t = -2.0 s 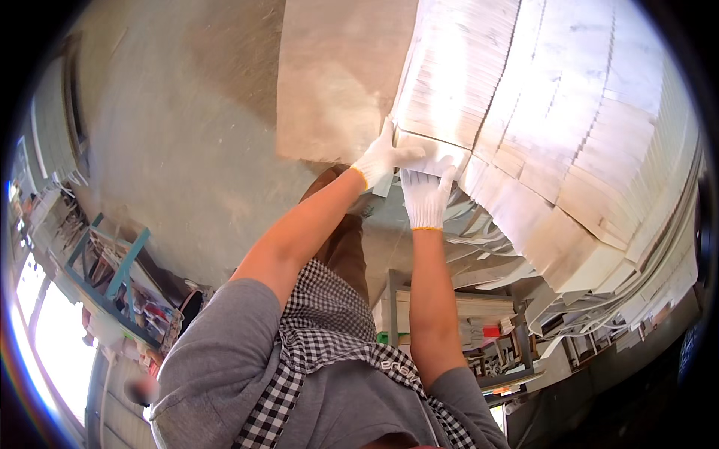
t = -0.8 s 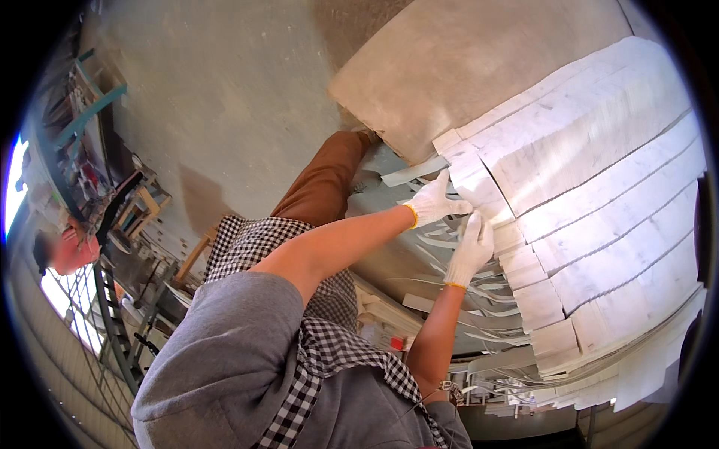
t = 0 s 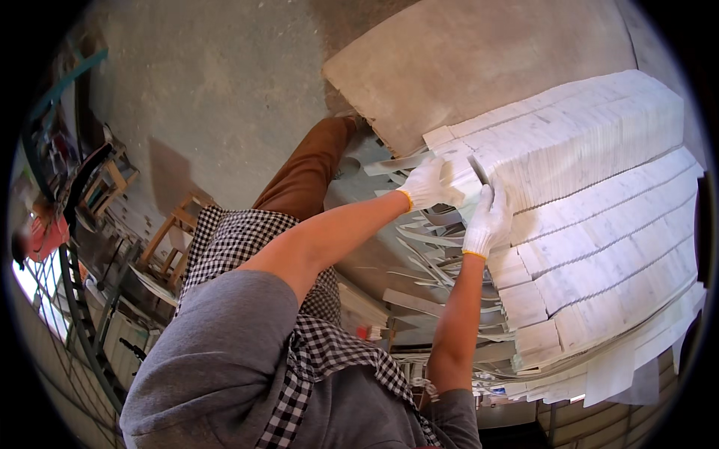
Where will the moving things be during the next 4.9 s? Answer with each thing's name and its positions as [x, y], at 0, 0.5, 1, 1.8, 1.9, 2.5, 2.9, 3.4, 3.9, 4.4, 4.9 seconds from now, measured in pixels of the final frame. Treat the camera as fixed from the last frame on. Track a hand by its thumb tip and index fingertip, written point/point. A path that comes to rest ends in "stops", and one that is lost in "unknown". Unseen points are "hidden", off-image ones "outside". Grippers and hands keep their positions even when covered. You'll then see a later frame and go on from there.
small bundle of white veneer sheets: [483, 172] [482, 171] [481, 171] [479, 170] [480, 168] [489, 178] [532, 235] [499, 258] [467, 269] [457, 278] [436, 269]
thick block of white veneer sheets: [461, 180] [459, 179] [458, 180] [457, 181] [458, 181] [462, 184] [467, 190] [476, 193] [475, 191] [477, 198] [481, 206]
left hand: [460, 202]/[443, 161] [456, 205]/[438, 163] [456, 205]/[439, 163] [457, 205]/[441, 163] [456, 205]/[440, 163] [458, 205]/[438, 166] [458, 198]/[439, 169] [481, 192]/[458, 169] [467, 193]/[458, 175] [469, 192]/[471, 187] [442, 202]/[441, 197]
right hand: [489, 188]/[497, 179] [484, 185]/[491, 183] [484, 180]/[493, 176] [485, 180]/[481, 165] [486, 184]/[482, 171] [497, 187]/[497, 173] [547, 263]/[561, 253] [510, 289]/[524, 281] [476, 300]/[490, 292] [457, 300]/[472, 294] [444, 284]/[453, 277]

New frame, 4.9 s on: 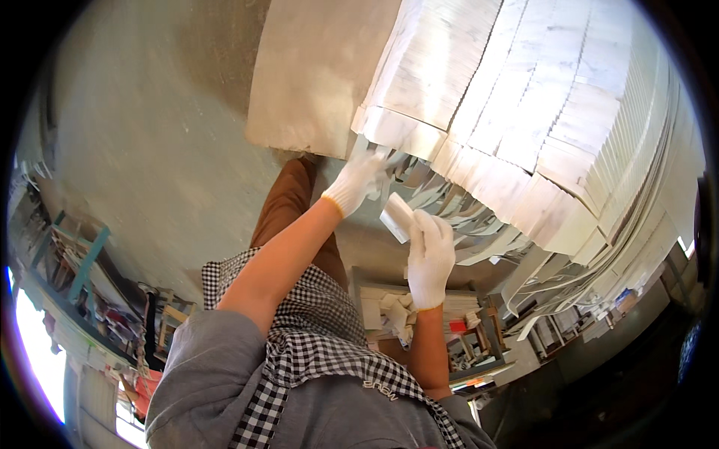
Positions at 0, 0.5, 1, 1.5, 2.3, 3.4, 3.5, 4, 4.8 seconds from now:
small bundle of white veneer sheets: [399, 218] [403, 169] [404, 111] [403, 107] [404, 105] hidden hidden hidden hidden
left hand: [385, 162]/[390, 159] [381, 176]/[388, 146] [400, 134]/[418, 118] [401, 137]/[417, 121] [402, 135]/[419, 120] [306, 192]/[307, 177] [308, 197]/[309, 180] [317, 247]/[322, 229] [315, 156]/[310, 140]
right hand: [418, 227]/[422, 214] [419, 191]/[425, 181] [381, 229]/[384, 219] [378, 234]/[379, 224] [378, 239]/[379, 229] [359, 277]/[364, 267] [356, 283]/[361, 273] [307, 322]/[312, 315] [303, 271]/[306, 267]

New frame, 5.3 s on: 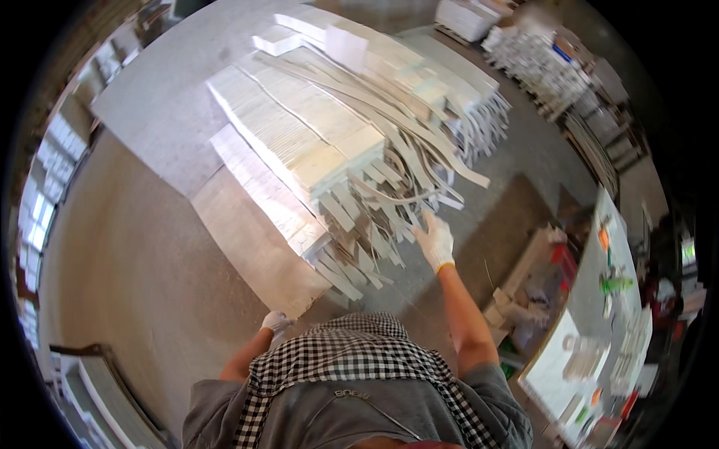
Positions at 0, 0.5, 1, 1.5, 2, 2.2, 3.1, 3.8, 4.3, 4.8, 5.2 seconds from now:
bunch of long pale veneer strips: [399, 118] [399, 118] [374, 92] [326, 179] [273, 297] [242, 331] [217, 295] [261, 191] [278, 198] [275, 189] [273, 188]
left hand: [293, 325]/[285, 323] [319, 349]/[312, 354] [322, 339]/[313, 341] [305, 222]/[324, 197] [199, 268]/[217, 252] [175, 307]/[188, 292] [182, 273]/[189, 272] [249, 165]/[257, 171] [263, 179]/[265, 188] [258, 184]/[259, 171] [257, 186]/[257, 176]
right hand: [414, 228]/[424, 212] [416, 151]/[423, 128] [419, 132]/[424, 117] [397, 253]/[402, 231] [348, 337]/[342, 313] [312, 359]/[303, 339] [306, 334]/[310, 324] [318, 287]/[331, 271] [337, 256]/[347, 248] [329, 268]/[335, 255] [317, 252]/[324, 238]

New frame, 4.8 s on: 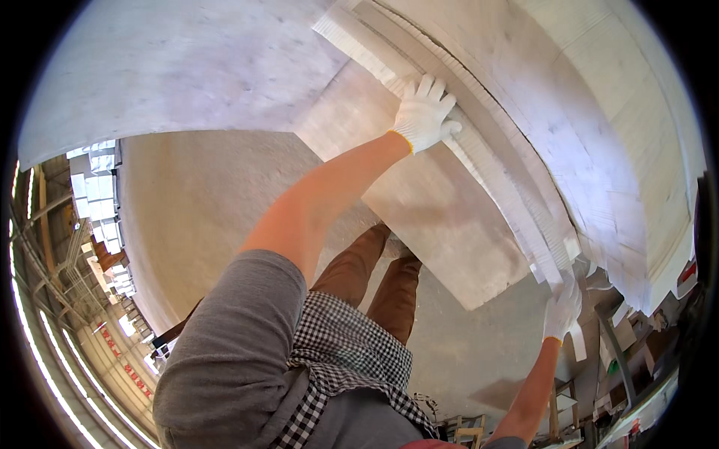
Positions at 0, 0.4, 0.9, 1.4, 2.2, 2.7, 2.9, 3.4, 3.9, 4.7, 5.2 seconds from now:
bunch of long pale veneer strips: [494, 146] [491, 143] [486, 134] [466, 112] [468, 114] [472, 108] [474, 107] [468, 108] [466, 106] [463, 105] [457, 104]
left hand: [454, 128]/[450, 98] [451, 131]/[446, 107] [447, 113]/[436, 97] [438, 97]/[434, 67] [439, 98]/[435, 68] [439, 98]/[435, 67] [439, 98]/[435, 68] [438, 97]/[434, 67] [439, 97]/[435, 67] [434, 91]/[431, 60] [420, 82]/[418, 56]
right hand: [560, 293]/[572, 275] [554, 273]/[567, 251] [533, 208]/[543, 182] [508, 178]/[517, 154] [527, 173]/[537, 158] [536, 168]/[541, 165] [542, 180]/[549, 180] [511, 131]/[518, 127] [507, 129]/[511, 111] [502, 161]/[511, 138] [503, 154]/[511, 136]

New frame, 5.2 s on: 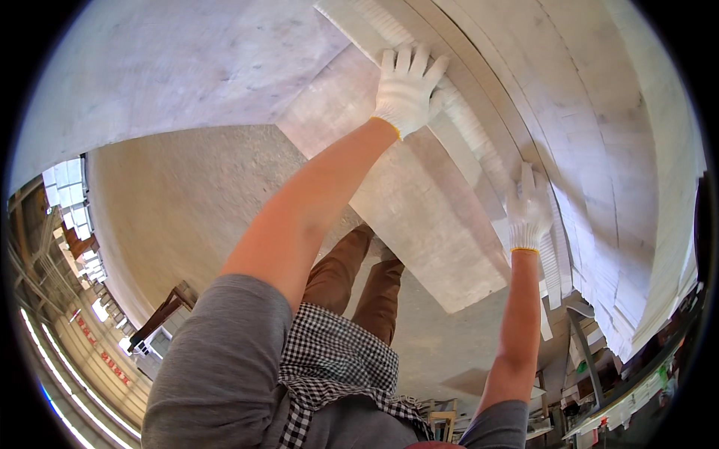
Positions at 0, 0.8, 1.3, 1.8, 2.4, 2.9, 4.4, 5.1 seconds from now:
small bundle of white veneer sheets: hidden hidden hidden hidden hidden [532, 301] [398, 220] [394, 82]
bunch of long pale veneer strips: [477, 123] [494, 180] [515, 219] [515, 213] [514, 207] [516, 200] [404, 43] [404, 43]
left hand: [440, 92]/[444, 61] [428, 79]/[435, 48] [428, 80]/[435, 50] [423, 77]/[433, 47] [424, 76]/[434, 47] [426, 76]/[433, 46] [438, 102]/[437, 58] [428, 102]/[434, 75]
right hand: [515, 183]/[526, 166] [480, 263]/[489, 252] [521, 294]/[523, 290] [525, 285]/[534, 290] [526, 283]/[539, 289] [541, 302]/[537, 295] [388, 246]/[404, 236] [392, 100]/[400, 102]

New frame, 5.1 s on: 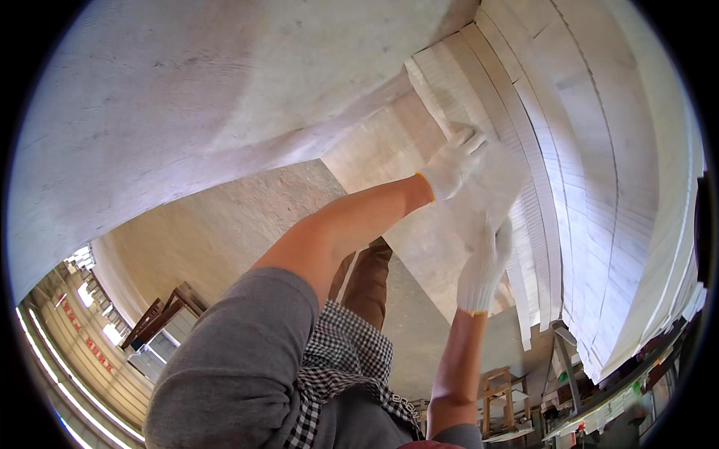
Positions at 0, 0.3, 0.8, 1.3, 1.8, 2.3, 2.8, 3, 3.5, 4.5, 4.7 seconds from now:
small bundle of white veneer sheets: [485, 193] [467, 104] [448, 73] [443, 82] [451, 49] [449, 42] [427, 38] [428, 36] [447, 47] [454, 40] [452, 39]
bunch of long pale veneer strips: [528, 202] [528, 202] [528, 202] [528, 202] [528, 176] [522, 176] [511, 202] [510, 196] [505, 170] [513, 173] [522, 180]
left hand: [487, 184]/[496, 160] [474, 171]/[478, 155] [414, 110]/[404, 98] [441, 105]/[429, 96] [446, 65]/[427, 54] [435, 58]/[464, 34] [427, 52]/[407, 37] [427, 52]/[409, 35] [443, 64]/[422, 49] [446, 61]/[425, 45] [447, 60]/[425, 44]
right hand: [486, 216]/[484, 208] [466, 111]/[472, 123] [447, 83]/[450, 89] [449, 134]/[461, 123] [490, 149]/[508, 137] [526, 191]/[543, 185] [543, 275]/[559, 271] [546, 270]/[561, 264] [546, 275]/[552, 271] [552, 262]/[564, 249] [543, 236]/[554, 221]

